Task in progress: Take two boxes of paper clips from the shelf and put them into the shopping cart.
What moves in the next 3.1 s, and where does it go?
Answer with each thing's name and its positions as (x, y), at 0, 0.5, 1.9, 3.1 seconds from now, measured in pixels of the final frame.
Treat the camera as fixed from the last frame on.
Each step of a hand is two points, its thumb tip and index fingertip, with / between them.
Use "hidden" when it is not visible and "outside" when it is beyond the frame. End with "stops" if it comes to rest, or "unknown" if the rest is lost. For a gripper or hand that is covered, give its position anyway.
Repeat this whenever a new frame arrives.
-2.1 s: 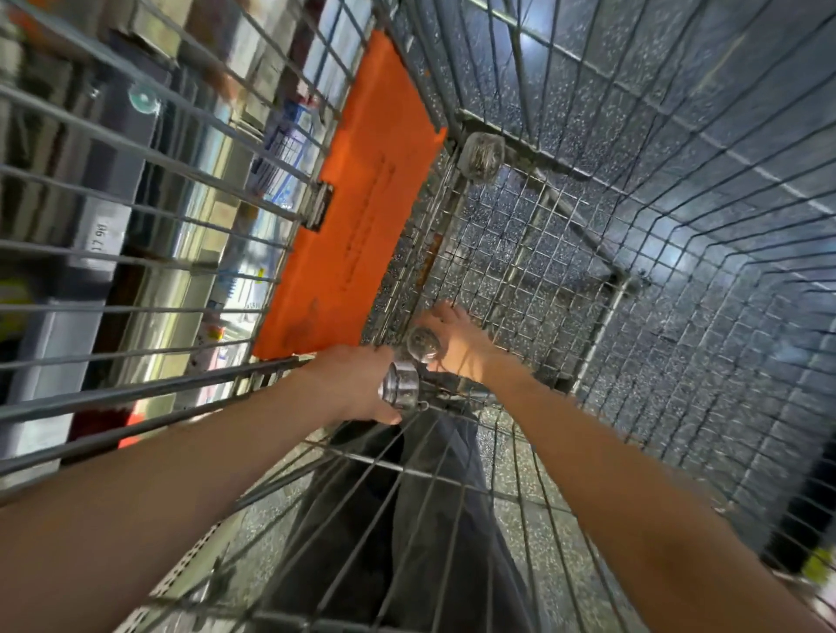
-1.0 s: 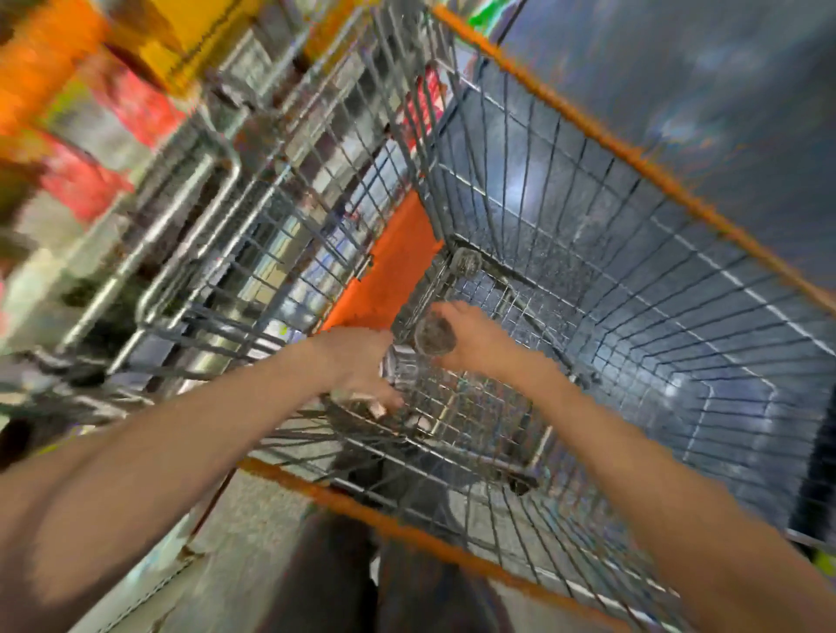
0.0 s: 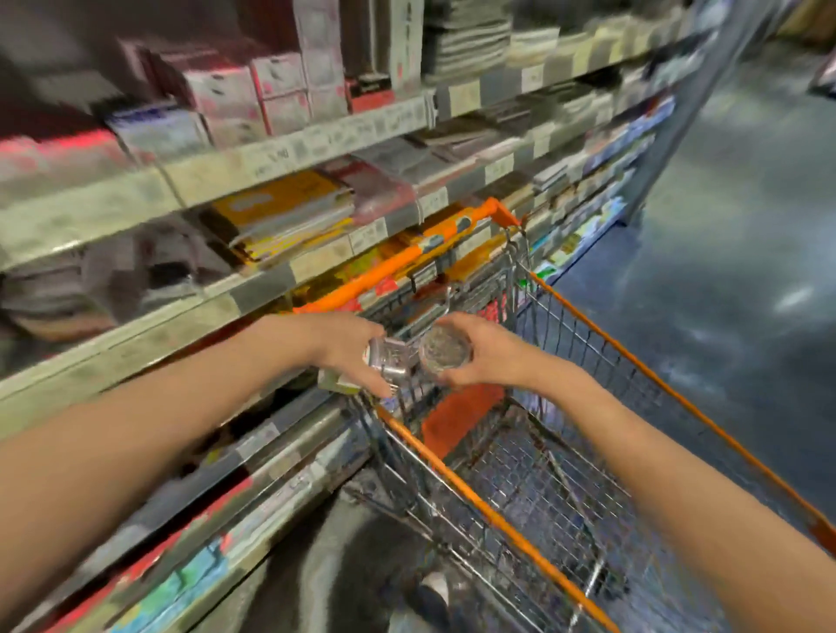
clear round tub of silver paper clips: (389, 358) (163, 297) hidden outside
clear round tub of silver paper clips: (444, 350) (273, 276) hidden outside
left hand: (396, 391)/(381, 344) (184, 338)/(161, 293) unknown
right hand: (433, 379)/(430, 321) (268, 309)/(252, 238) unknown

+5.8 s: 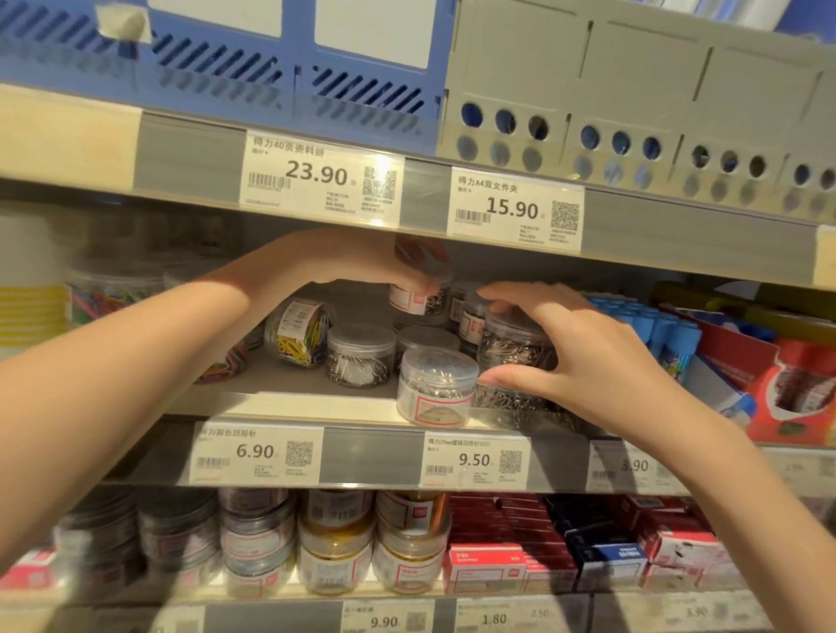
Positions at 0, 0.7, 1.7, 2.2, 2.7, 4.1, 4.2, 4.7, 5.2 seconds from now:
clear round tub of silver paper clips: (361, 355) (361, 355) (361, 355) (358, 347) (407, 318) (433, 314) (433, 315) (412, 311) (412, 311)
left hand: (440, 308)/(454, 275) (439, 301)/(445, 281) (399, 323)/(395, 284) (375, 356)/(390, 323) (423, 317)/(428, 296) (435, 333)/(450, 276) (426, 332)/(440, 272) (310, 359)/(317, 346) (207, 390)/(241, 361)
right hand: (482, 378)/(474, 286) (483, 374)/(489, 322) (481, 372)/(477, 308) (481, 371)/(478, 313) (482, 369)/(473, 312) (480, 366)/(486, 325) (479, 369)/(477, 318) (355, 333)/(364, 315) (276, 339)/(270, 289)

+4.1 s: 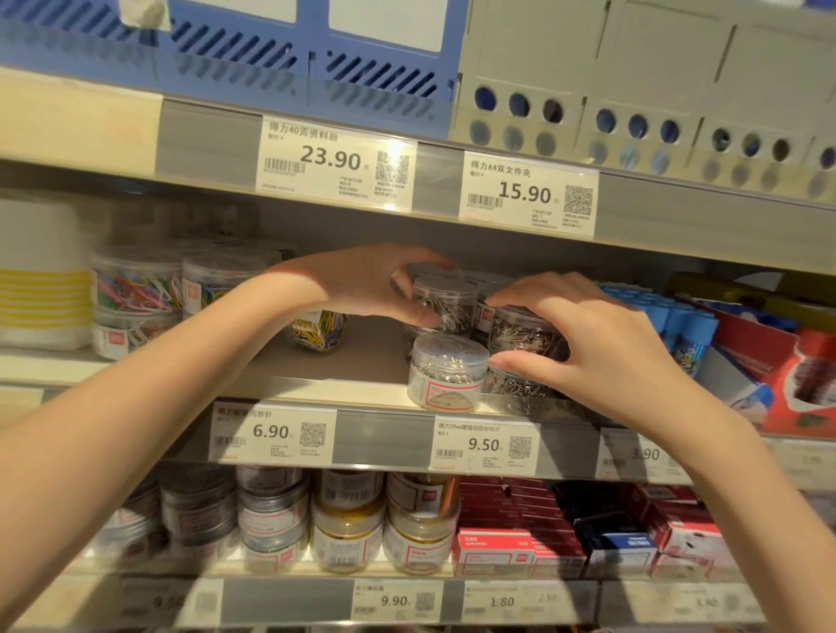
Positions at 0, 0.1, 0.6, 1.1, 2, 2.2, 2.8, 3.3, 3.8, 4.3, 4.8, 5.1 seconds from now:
clear round tub of silver paper clips: (444, 301) (445, 302) (424, 298) (424, 298) (424, 298) (424, 298) (424, 298) hidden hidden hidden hidden hidden
clear round tub of colored paper clips: (319, 329) (319, 329) (319, 329) (309, 316) (295, 340) (295, 340) (291, 351) hidden hidden hidden hidden hidden
left hand: (446, 320)/(462, 264) (437, 319)/(452, 260) (324, 343)/(331, 330) (226, 371)/(257, 345) (220, 368)/(253, 374) (230, 369)/(263, 351) (282, 379)/(292, 328) (398, 619)/(409, 523) outside outside outside outside
right hand: (490, 352)/(497, 313) (489, 354)/(488, 306) (368, 318)/(376, 301) (291, 325)/(285, 277) (273, 354)/(293, 303) (282, 346)/(295, 292) (336, 374)/(360, 322) outside/(486, 545) outside outside outside outside

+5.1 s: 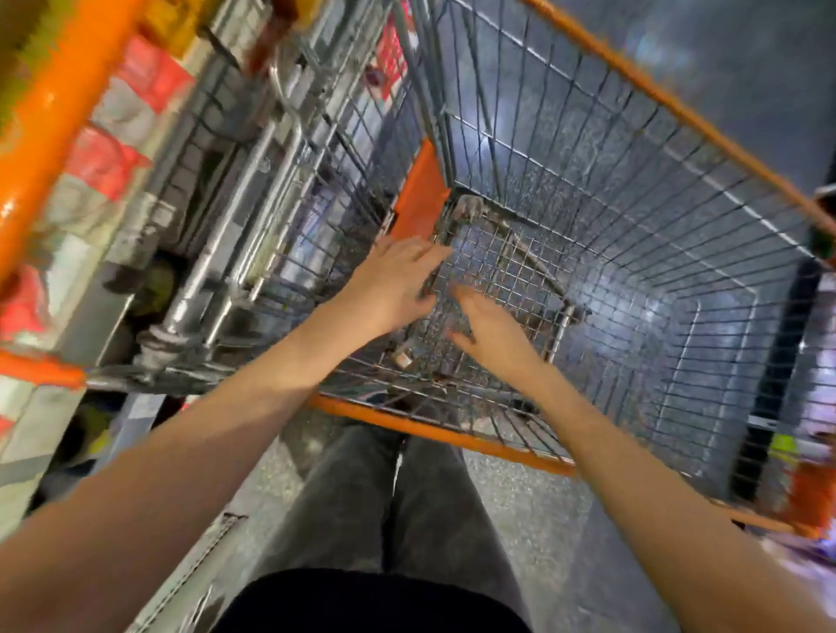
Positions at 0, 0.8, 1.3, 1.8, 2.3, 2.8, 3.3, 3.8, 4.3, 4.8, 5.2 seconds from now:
clear round tub of silver paper clips: (404, 356) (404, 356) (407, 356) (441, 328) (461, 315) (446, 316) (433, 310) (430, 305) (428, 305) (416, 271) (392, 223)
clear round tub of silver paper clips: (469, 207) (469, 207) (469, 207) (469, 207) (469, 207) (469, 207) (469, 207) (465, 210) (462, 236) (461, 221) (450, 160)
left hand: (437, 290)/(453, 238) (415, 341)/(428, 302) (405, 357)/(424, 316) (430, 339)/(432, 294) (468, 328)/(476, 284) (454, 330)/(454, 285) (447, 320)/(445, 281) (446, 315)/(434, 278) (445, 312)/(439, 267) (437, 287)/(429, 239) (436, 246)/(397, 179)
right hand: (445, 333)/(452, 289) (426, 358)/(421, 340) (418, 348)/(414, 341) (461, 332)/(449, 303) (482, 306)/(462, 279) (493, 278)/(477, 243) (471, 242)/(472, 202) (464, 225)/(467, 200) (461, 252)/(455, 223) (460, 250)/(445, 207) (443, 204)/(403, 137)

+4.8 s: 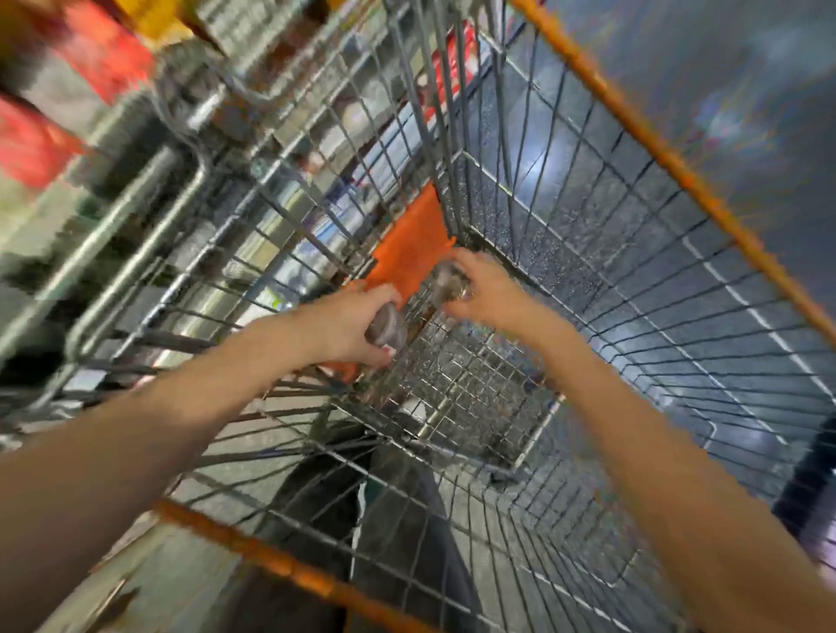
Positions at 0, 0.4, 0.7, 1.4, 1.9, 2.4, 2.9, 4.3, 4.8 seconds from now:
clear round tub of silver paper clips: (385, 328) (332, 290) (135, 293) hidden hidden hidden hidden hidden hidden
clear round tub of silver paper clips: (451, 282) (414, 234) (254, 194) hidden hidden hidden hidden hidden hidden
left hand: (394, 360)/(402, 299) (366, 340)/(348, 240) (197, 367)/(175, 238) unknown
right hand: (441, 314)/(437, 261) (396, 284)/(364, 191) (246, 266)/(128, 79) unknown

